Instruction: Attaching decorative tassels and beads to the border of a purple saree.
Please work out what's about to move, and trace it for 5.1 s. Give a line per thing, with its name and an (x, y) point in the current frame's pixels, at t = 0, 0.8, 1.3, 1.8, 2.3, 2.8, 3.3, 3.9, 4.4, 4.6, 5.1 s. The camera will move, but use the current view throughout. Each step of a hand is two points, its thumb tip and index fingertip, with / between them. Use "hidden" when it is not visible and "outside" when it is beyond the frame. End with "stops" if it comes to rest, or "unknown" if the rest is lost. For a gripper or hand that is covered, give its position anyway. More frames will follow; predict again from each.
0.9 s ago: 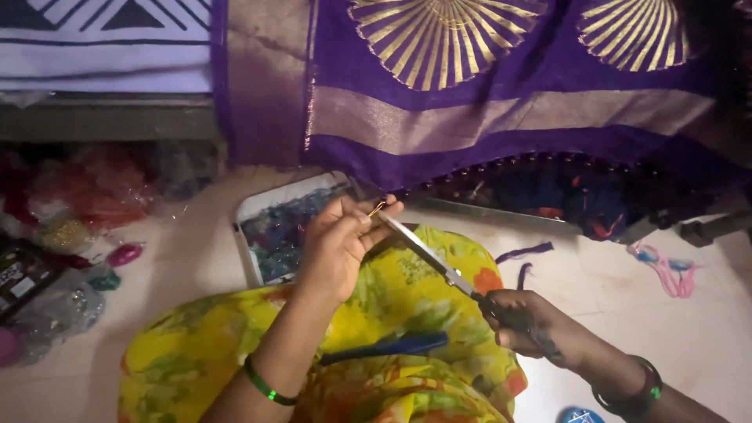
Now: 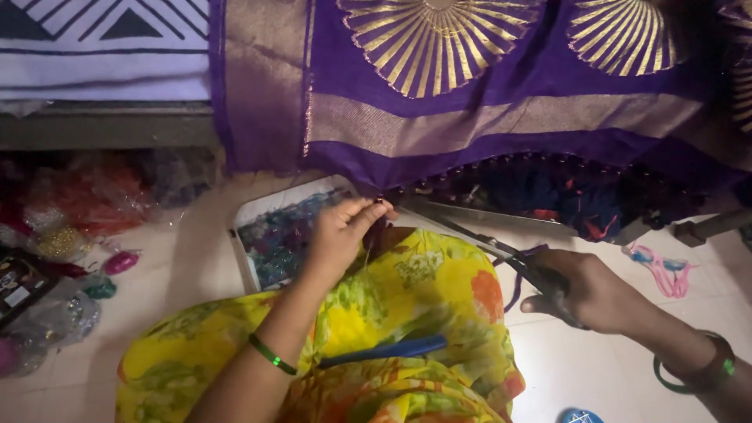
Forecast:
black-handled scissors: (508, 255) (441, 223) (460, 267) (423, 295) stops
purple and gold saree: (447, 103) (446, 106) (451, 102) (451, 102) (452, 115) stops
purple tassel thread bundle: (377, 228) (372, 239) (351, 237) (352, 235) (408, 240) (453, 245) (446, 246) (446, 261) hidden hidden hidden
left hand: (382, 209)/(389, 209) (377, 219)/(385, 223) (353, 228)/(361, 231) (339, 219)/(352, 218) (391, 208)/(384, 196) (403, 201)/(409, 207) (385, 192)/(383, 223) (376, 202)/(379, 207) (377, 226)/(381, 221) (380, 231)/(384, 225) (383, 233)/(387, 232)
right hand: (517, 310)/(532, 280) (470, 282)/(477, 236) (486, 304)/(485, 294) (394, 277)/(379, 259) (397, 216)/(398, 204) (462, 237)/(465, 230) (467, 239)/(470, 233) (458, 256)/(460, 247) (414, 232)/(401, 214) (414, 224)/(403, 211) (413, 222)/(406, 212)

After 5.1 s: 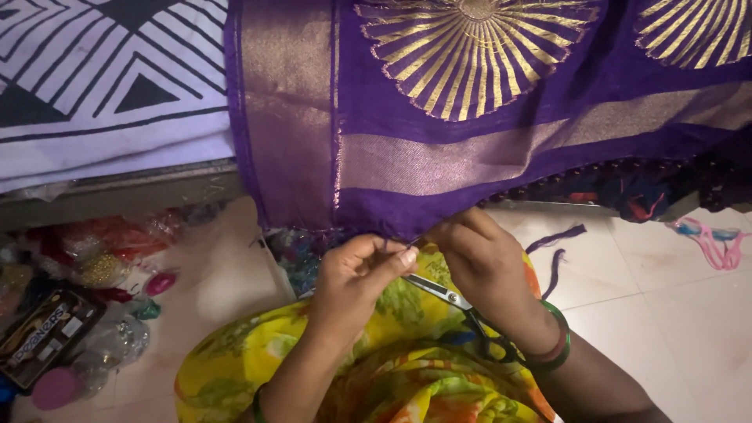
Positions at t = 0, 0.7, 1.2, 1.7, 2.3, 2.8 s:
purple tassel thread bundle: hidden (405, 243) (410, 273) (437, 245) (420, 249) (420, 233)
left hand: (408, 256)/(412, 253) (402, 251)/(401, 246) (414, 245)/(432, 254) (429, 245)/(439, 259) (410, 234)/(406, 262) (405, 226)/(430, 230)
right hand: (440, 240)/(430, 232) (443, 249)/(438, 244) (446, 246)/(444, 238) (469, 219)/(474, 218) (460, 218)/(467, 213) (486, 206)/(491, 196)

